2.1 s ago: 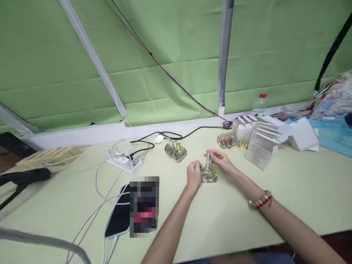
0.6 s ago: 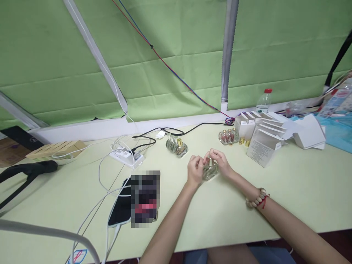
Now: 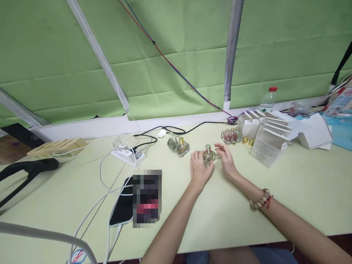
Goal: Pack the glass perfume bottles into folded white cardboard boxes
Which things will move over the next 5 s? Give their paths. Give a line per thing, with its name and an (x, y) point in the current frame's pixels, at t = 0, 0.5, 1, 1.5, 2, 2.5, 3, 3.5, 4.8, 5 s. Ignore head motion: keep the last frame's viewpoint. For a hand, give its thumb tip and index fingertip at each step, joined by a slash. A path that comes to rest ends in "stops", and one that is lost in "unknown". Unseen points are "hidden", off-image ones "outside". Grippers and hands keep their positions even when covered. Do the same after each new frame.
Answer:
pale yellow glass perfume bottle: (208, 158) (188, 151) (183, 149) stops
silver perfume cap: (208, 149) (188, 145) (183, 144) stops
pink glass perfume bottle: (227, 136) (227, 136) (227, 136) (227, 136) (227, 135) (227, 138) (227, 140) (215, 146) (205, 165) (205, 165)
left hand: (209, 162)/(207, 153) (191, 154)/(187, 150) (186, 153)/(173, 146) (200, 156)/(203, 154) (212, 167)/(215, 169) (212, 167)/(215, 169) (212, 167)/(215, 169) (207, 163)/(211, 158) (191, 152)/(200, 159) (192, 153)/(200, 160)
right hand: (218, 149)/(216, 146) (217, 151)/(216, 150) (215, 152)/(215, 151) (215, 156)/(213, 150) (221, 151)/(223, 140) (220, 153)/(224, 142) (218, 155)/(223, 143) (218, 152)/(221, 155) (217, 156)/(211, 153) (222, 152)/(225, 145)

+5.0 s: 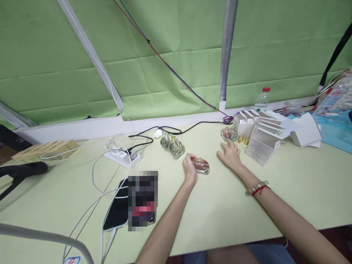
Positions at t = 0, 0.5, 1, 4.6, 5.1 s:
left hand: (189, 153)/(196, 160) (189, 154)/(197, 161) (190, 153)/(198, 160) (195, 158)/(200, 164) (195, 157)/(200, 163)
right hand: (219, 152)/(221, 144) (219, 152)/(221, 144) (212, 158)/(207, 158) unknown

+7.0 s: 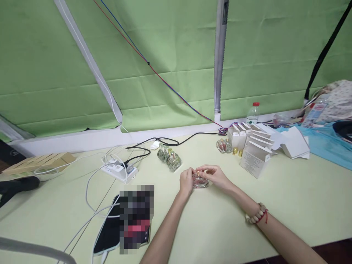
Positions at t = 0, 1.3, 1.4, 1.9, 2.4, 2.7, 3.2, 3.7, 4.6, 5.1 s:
gold perfume cap: hidden hidden hidden hidden hidden (235, 151) (236, 152) (236, 153) (201, 169) (199, 175)
right hand: (199, 174)/(196, 172) (201, 172)/(197, 167) (201, 173)/(197, 167) (201, 170)/(197, 165) (201, 171)/(197, 166) (211, 161)/(209, 157) (228, 158)/(235, 149) (228, 160)/(234, 152) (205, 164)/(202, 163) (206, 167)/(201, 172)

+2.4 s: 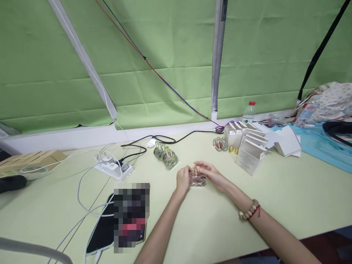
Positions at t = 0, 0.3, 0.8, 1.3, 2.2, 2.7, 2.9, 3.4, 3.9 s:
pink glass perfume bottle: (197, 179) (197, 179) (198, 180) (198, 179) (198, 179) (199, 180) (199, 180) (196, 175) (184, 169)
gold perfume cap: hidden (231, 150) (232, 151) (232, 151) (198, 167) (196, 172) (196, 171) (193, 165) (183, 163)
white cardboard box: (250, 158) (250, 158) (254, 161) stops
left hand: (188, 168)/(193, 174) (189, 168)/(193, 174) (189, 168)/(194, 175) (189, 169)/(194, 175) (189, 168)/(194, 175) (189, 169)/(194, 176) (189, 169)/(194, 176) (189, 167)/(191, 176) (187, 167)/(181, 159)
right hand: (198, 168)/(194, 164) (207, 159)/(205, 156) (224, 157)/(231, 147) (224, 158)/(230, 150) (201, 162)/(199, 161) (202, 165)/(197, 170) (201, 165)/(197, 170) (193, 184)/(193, 160) (191, 172)/(187, 158)

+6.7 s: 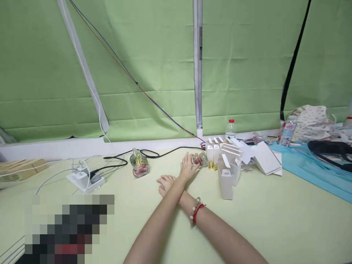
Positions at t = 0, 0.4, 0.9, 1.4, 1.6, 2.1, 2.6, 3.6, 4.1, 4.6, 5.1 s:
pink glass perfume bottle: (197, 161) (197, 161) (197, 162) (196, 165) (194, 165) (180, 169) (181, 166) (181, 166) (181, 166) (181, 166) (186, 169)
small gold spray nozzle: hidden hidden hidden hidden hidden hidden hidden hidden (193, 189) (192, 197) (191, 196)
white cardboard box: (225, 180) (225, 180) (225, 180) (225, 180) (225, 180) (225, 180) (225, 180) (239, 179) (237, 179) stops
left hand: (199, 164)/(195, 155) (196, 171)/(193, 155) (194, 167)/(193, 156) (195, 171)/(198, 168) (194, 174)/(197, 168) (178, 181)/(183, 175) (176, 178)/(180, 173) (178, 182)/(180, 177) (177, 182)/(180, 173) (177, 172)/(175, 163) (184, 174)/(183, 165)
right hand: (160, 187)/(156, 182) (160, 189)/(156, 183) (159, 188)/(157, 182) (160, 189)/(158, 182) (160, 190)/(158, 184) (157, 206)/(151, 193) (175, 195)/(169, 193) (206, 182)/(203, 174) (196, 192)/(190, 191) (192, 200)/(188, 201) (192, 201)/(188, 200)

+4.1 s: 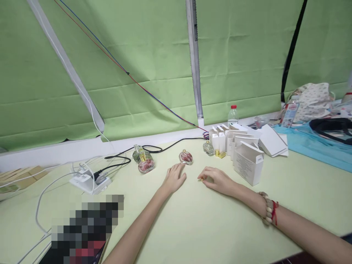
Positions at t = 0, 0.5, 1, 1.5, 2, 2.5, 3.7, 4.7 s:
pink glass perfume bottle: (186, 158) (186, 157) (192, 160) (198, 168) (203, 175) (206, 180) (207, 174) (206, 178)
small gold spray nozzle: (202, 178) (201, 186) (200, 186) (202, 162) (202, 166) (204, 169) (204, 165) (206, 169)
left hand: (184, 174)/(185, 165) (183, 164)/(179, 155) (190, 165)/(188, 156) (196, 173)/(193, 171) (197, 179)/(196, 171) (196, 175)/(198, 169) (196, 172)/(197, 167) (196, 172)/(196, 167)
right hand: (205, 181)/(199, 180) (202, 189)/(198, 190) (202, 190)/(198, 190) (207, 165)/(203, 162) (209, 164)/(204, 161) (207, 167)/(201, 164) (202, 181)/(200, 158) (205, 173)/(202, 158)

